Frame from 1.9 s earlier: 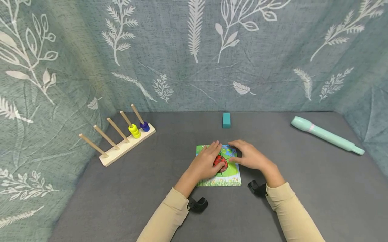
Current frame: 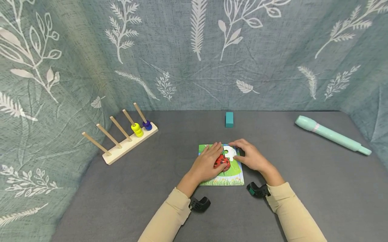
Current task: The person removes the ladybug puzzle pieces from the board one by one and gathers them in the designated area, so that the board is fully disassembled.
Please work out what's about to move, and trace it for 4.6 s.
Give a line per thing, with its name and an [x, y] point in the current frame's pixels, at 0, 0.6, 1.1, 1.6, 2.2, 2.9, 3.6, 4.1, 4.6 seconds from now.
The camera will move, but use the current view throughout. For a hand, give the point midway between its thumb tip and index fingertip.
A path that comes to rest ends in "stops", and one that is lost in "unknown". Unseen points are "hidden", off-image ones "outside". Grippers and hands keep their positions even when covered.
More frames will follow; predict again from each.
blue and green corner puzzle piece: [230, 152] [230, 152] [235, 149] [256, 144] [288, 145] [305, 148] stops
right hand: [222, 150] [222, 149] [227, 146] [248, 141] [279, 142] [295, 144] [296, 144] [298, 142] [289, 140]

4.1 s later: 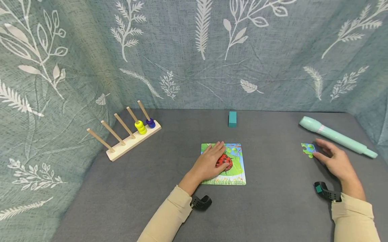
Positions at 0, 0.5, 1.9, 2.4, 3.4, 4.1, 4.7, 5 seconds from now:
left hand: [218, 154] [219, 155] [203, 154] stops
right hand: [302, 144] [293, 142] [222, 146] [216, 150] [214, 149] [214, 149] [215, 148] [219, 146]

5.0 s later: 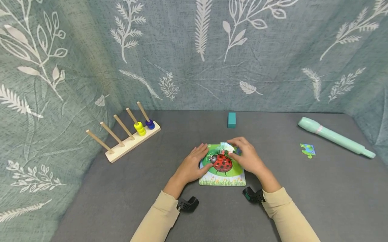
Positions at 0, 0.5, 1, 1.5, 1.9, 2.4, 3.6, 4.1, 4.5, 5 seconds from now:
blue, green and red edge puzzle piece: [227, 147] [241, 147] [269, 144] [280, 146] [281, 147] [281, 148] stops
right hand: [219, 147] [235, 146] [261, 144] [272, 145] [274, 146] [274, 146] [244, 143] [213, 150] [203, 155] [201, 156]

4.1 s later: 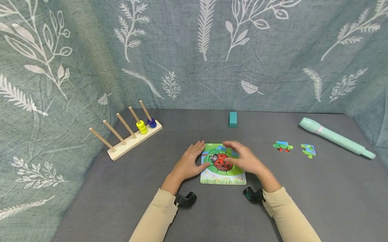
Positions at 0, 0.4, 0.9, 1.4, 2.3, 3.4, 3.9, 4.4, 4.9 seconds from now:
green corner puzzle piece with ladybug head: [209, 151] [209, 151] [209, 151] [209, 152] [209, 154] [250, 151] [260, 150] stops
right hand: [215, 150] [205, 155] [203, 156] [203, 151] [204, 152] [243, 148] [254, 147] stops

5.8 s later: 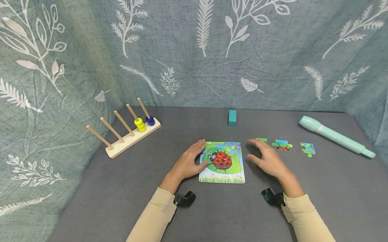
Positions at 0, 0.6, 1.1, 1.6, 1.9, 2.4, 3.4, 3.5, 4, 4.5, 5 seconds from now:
red and lime green puzzle piece: [232, 161] [232, 161] [232, 161] [232, 161] [232, 161] [232, 161] [236, 159] [239, 158] [269, 158] [304, 165] [310, 168]
left hand: [200, 152] [216, 163] stops
right hand: [239, 147] [227, 158] [227, 160] [226, 161] [227, 161] [227, 160] [231, 157] [234, 156] [262, 156] [297, 163] [303, 165]

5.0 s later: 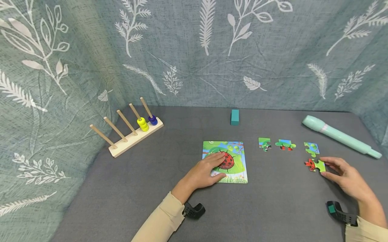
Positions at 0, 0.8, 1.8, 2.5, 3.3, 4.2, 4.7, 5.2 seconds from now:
left hand: [217, 165] [217, 165] [217, 164] [209, 160] [208, 161] unknown
right hand: [307, 163] [308, 162] [303, 157] [257, 156] [219, 156] stops

